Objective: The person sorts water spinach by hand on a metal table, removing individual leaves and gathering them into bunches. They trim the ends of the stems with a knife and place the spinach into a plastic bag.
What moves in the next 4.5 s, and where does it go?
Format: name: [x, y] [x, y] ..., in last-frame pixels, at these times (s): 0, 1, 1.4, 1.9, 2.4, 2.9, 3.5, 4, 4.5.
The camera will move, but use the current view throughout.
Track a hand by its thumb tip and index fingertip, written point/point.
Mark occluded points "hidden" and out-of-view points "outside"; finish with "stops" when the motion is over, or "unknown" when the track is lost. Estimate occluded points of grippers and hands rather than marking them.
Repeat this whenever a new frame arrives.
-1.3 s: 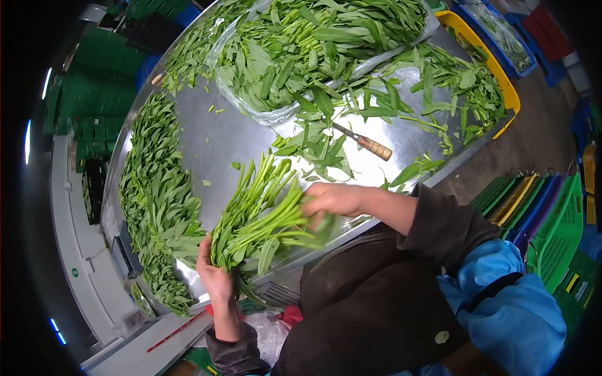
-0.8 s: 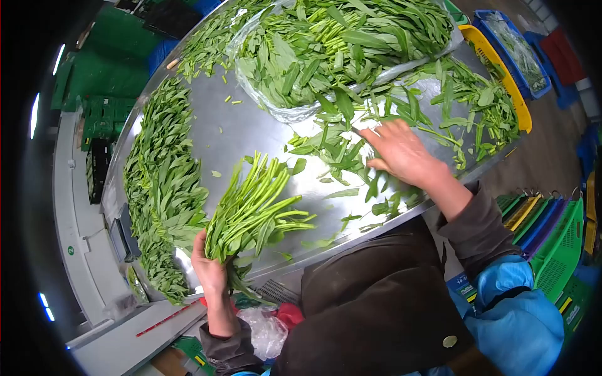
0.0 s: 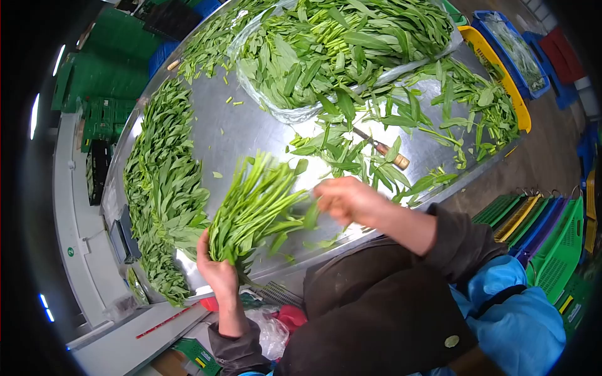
bunch of water spinach: [246, 214] [243, 230] [245, 237] [252, 239] [248, 234] [250, 231] [236, 236] [220, 241] [239, 207]
left hand: [232, 246]/[210, 229] [239, 263]/[227, 243] [243, 278]/[253, 271] [250, 281]/[258, 269] [246, 276]/[255, 264] [246, 274]/[259, 264] [236, 277]/[247, 262] [224, 280]/[228, 264] [225, 232]/[220, 206]
right hand: [321, 186]/[316, 196] [337, 170]/[333, 177] [353, 153]/[349, 143] [316, 125]/[322, 139] [328, 143]/[324, 137] [308, 191]/[300, 187] [308, 194]/[321, 209] [304, 152]/[298, 159] [324, 142]/[322, 150]

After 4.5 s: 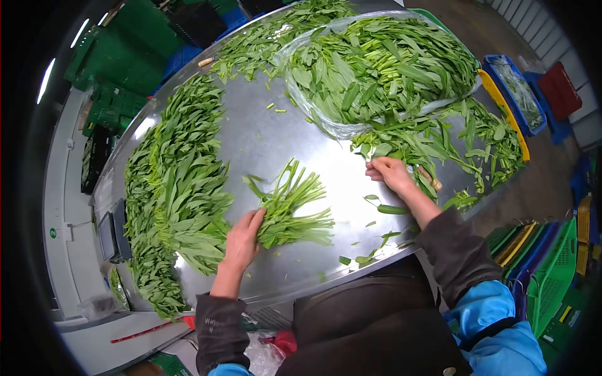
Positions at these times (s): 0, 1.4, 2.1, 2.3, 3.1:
bunch of water spinach: [277, 214] [271, 222] [257, 225] [257, 225] [262, 228]
pile of loose spinach leaves: [403, 146] [394, 138] [382, 150] stops
left hand: [257, 241]/[259, 210] [289, 211]/[265, 199] [293, 255]/[310, 242] [299, 246]/[323, 227] [305, 236]/[306, 233]
right hand: [373, 159]/[368, 167] [337, 148]/[341, 144] [296, 219]/[288, 207] [346, 257]/[347, 249] [295, 217]/[305, 203]

